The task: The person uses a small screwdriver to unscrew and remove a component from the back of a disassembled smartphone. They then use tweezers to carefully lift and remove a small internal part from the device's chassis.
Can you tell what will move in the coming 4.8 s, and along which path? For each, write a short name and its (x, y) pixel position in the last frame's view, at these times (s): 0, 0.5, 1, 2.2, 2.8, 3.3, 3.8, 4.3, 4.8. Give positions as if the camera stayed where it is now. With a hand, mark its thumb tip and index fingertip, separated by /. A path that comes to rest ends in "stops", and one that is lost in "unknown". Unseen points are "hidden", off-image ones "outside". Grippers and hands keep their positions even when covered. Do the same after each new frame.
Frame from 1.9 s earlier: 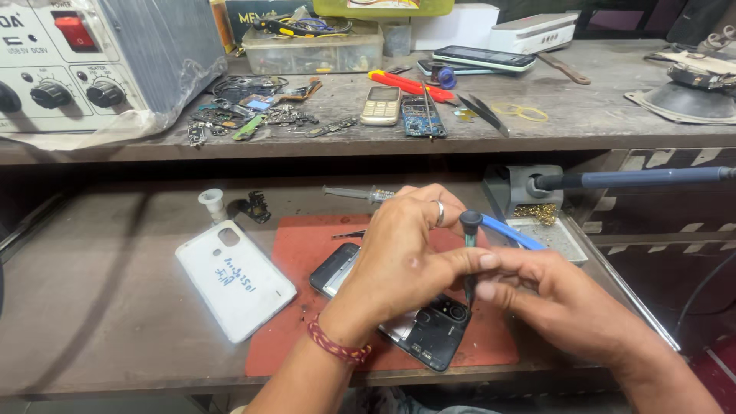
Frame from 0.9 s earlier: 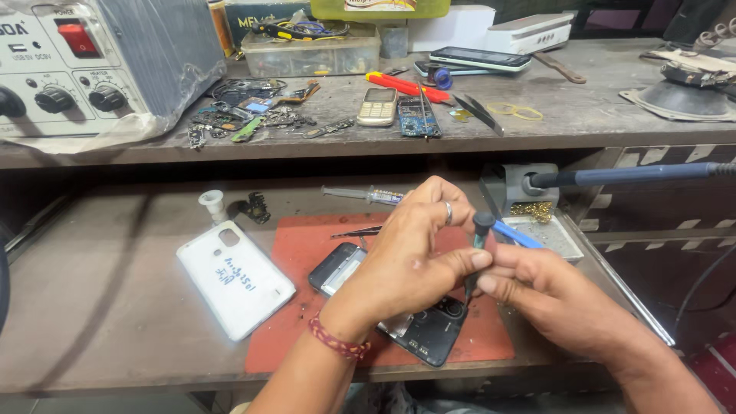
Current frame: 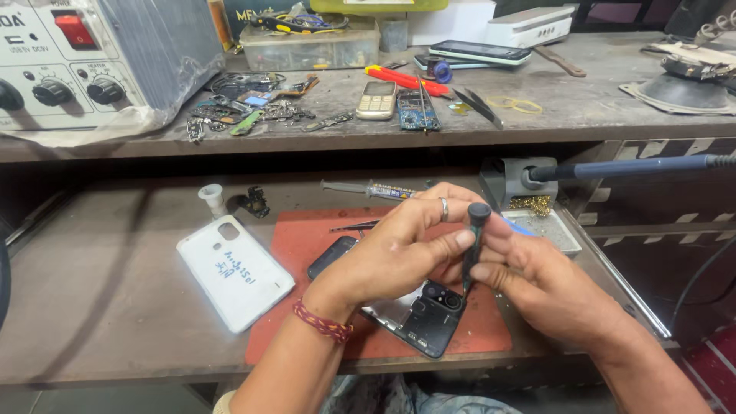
small black and teal screwdriver: (471, 247) (467, 234) (465, 235) (470, 245) (480, 237) (474, 245) (457, 242) (458, 233) (464, 246)
left hand: (475, 231)/(496, 229) (484, 236)/(453, 222) (496, 238)/(468, 211) (483, 241)/(503, 222) (514, 252)/(469, 236) (475, 223)/(497, 212) (468, 235)/(443, 221) (481, 224)/(473, 209) (481, 255)/(477, 245)
right hand: (471, 271)/(445, 241) (472, 266)/(451, 257) (462, 268)/(451, 261) (467, 277)/(450, 270) (467, 283)/(465, 271) (459, 280)/(450, 274) (463, 282)/(441, 251) (449, 270)/(433, 252) (472, 275)/(459, 271)

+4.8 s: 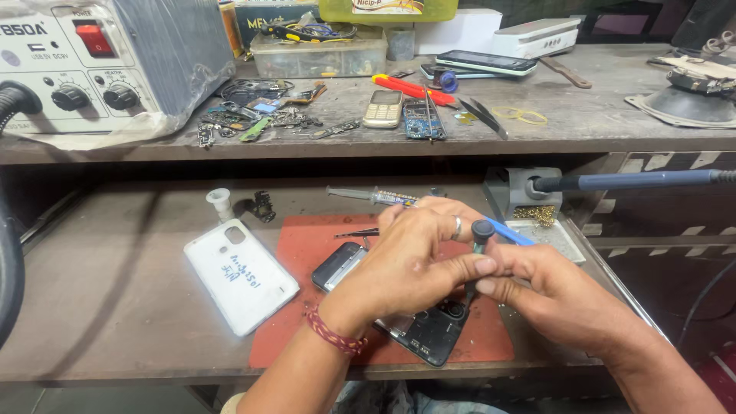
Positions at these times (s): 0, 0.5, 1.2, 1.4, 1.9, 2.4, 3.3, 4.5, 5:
small black and teal screwdriver: (475, 260) (463, 253) (471, 260) (477, 252) (476, 253) (475, 256) (489, 247) (462, 266) (478, 237)
black smartphone with back removed: (392, 305) (392, 305) (392, 305) (392, 305) (392, 305) (392, 305) (392, 305) (404, 322) (392, 297)
left hand: (492, 270)/(488, 259) (501, 276)/(436, 254) (475, 254)/(472, 253) (490, 256)/(471, 249) (493, 248)/(471, 234) (488, 259)/(468, 239) (446, 277)/(447, 268) (420, 332)/(443, 293) (416, 302)/(435, 266)
right hand: (482, 288)/(469, 285) (459, 295)/(469, 293) (478, 281)/(459, 285) (477, 296)/(462, 282) (476, 276)/(465, 264) (481, 280)/(464, 282) (495, 262)/(466, 234) (468, 290)/(463, 257) (480, 259)/(475, 229)

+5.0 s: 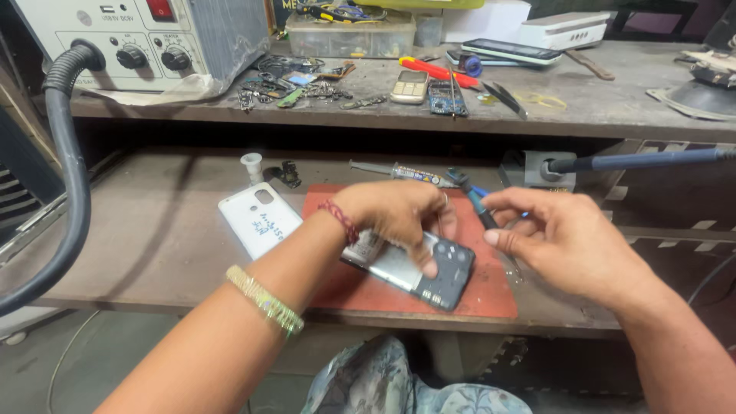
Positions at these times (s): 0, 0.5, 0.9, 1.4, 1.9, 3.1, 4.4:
small black and teal screwdriver: (485, 216) (503, 200) (505, 191) (517, 179) (511, 184) (495, 218) (487, 224)
black smartphone with back removed: (407, 260) (415, 240) (415, 235) (408, 246) (413, 250) (408, 262) (408, 261)
left hand: (425, 275)/(444, 245) (441, 247)/(459, 234) (447, 244)/(465, 232) (451, 227)/(466, 215) (453, 236)/(474, 225) (447, 253)/(464, 259) (469, 221)/(489, 203)
right hand: (486, 234)/(483, 209) (499, 216)/(508, 191) (505, 209)/(510, 178) (509, 186)/(517, 174) (507, 194)/(509, 175) (492, 233)/(485, 216) (483, 243)/(475, 226)

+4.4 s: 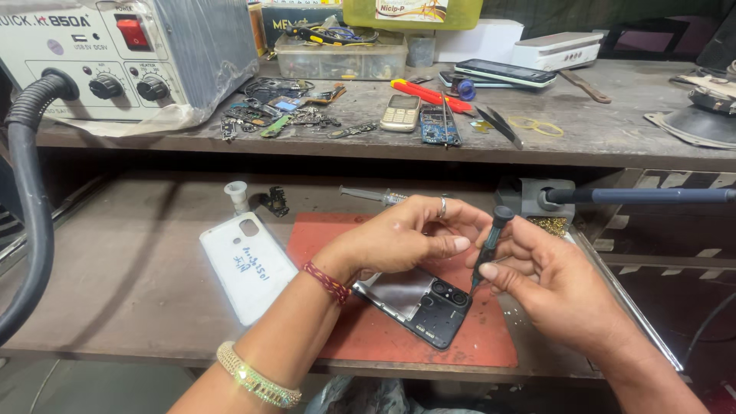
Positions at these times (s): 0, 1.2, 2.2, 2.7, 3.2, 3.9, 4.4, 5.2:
small black and teal screwdriver: (489, 248) (505, 256) (485, 239) (485, 254) (493, 242) (480, 247) (490, 250) (496, 245)
left hand: (469, 246)/(491, 225) (514, 234)/(533, 215) (510, 229)/(493, 214) (495, 245)/(500, 242) (513, 257)/(477, 231) (503, 260)/(479, 226) (488, 254)/(502, 241) (456, 249)/(454, 235)
right hand: (484, 269)/(475, 249) (486, 282)/(484, 278) (470, 268)/(461, 256) (484, 276)/(464, 271) (481, 283)/(476, 275) (468, 279)/(472, 277) (487, 276)/(468, 273) (491, 268)/(477, 251)

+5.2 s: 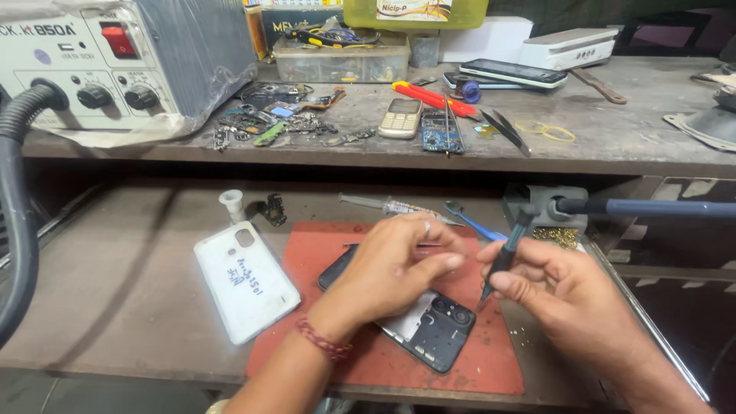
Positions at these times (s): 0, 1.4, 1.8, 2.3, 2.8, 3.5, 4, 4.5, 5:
small black and teal screwdriver: (504, 258) (482, 278) (487, 264) (489, 269) (481, 271) (478, 279) (467, 269) (466, 286) (466, 270)
left hand: (459, 263)/(458, 247) (483, 274)/(509, 253) (486, 276)/(473, 255) (505, 278)/(516, 254) (512, 295)/(468, 258) (496, 283)/(496, 257) (507, 299)/(436, 263) (475, 292)/(484, 274) (507, 302)/(431, 287)
right hand: (498, 283)/(484, 263) (481, 308)/(461, 301) (479, 319)/(456, 293) (478, 300)/(467, 291) (469, 304)/(481, 302) (478, 298)/(469, 298) (464, 307)/(485, 312) (475, 309)/(452, 296) (457, 315)/(461, 309)

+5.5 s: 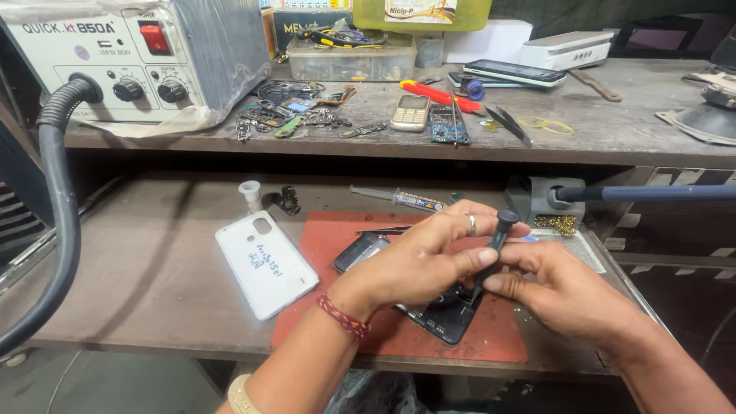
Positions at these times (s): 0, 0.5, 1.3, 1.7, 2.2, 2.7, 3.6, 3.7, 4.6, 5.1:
small black and teal screwdriver: (491, 255) (476, 240) (475, 246) (480, 250) (472, 242) (484, 257) (467, 244) (465, 243) (479, 258) (476, 246)
left hand: (489, 255)/(518, 235) (492, 248)/(459, 242) (498, 258)/(456, 238) (489, 250)/(492, 242) (505, 262)/(448, 243) (490, 268)/(478, 241) (482, 252)/(446, 241) (480, 246)/(444, 236) (510, 279)/(462, 244) (497, 267)/(452, 241)
right hand: (485, 284)/(464, 274) (475, 291)/(467, 276) (483, 287)/(472, 275) (477, 279)/(466, 263) (468, 285)/(474, 280) (485, 283)/(483, 286) (479, 290)/(457, 281) (468, 295)/(455, 280) (472, 289)/(497, 285) (481, 293)/(475, 287)

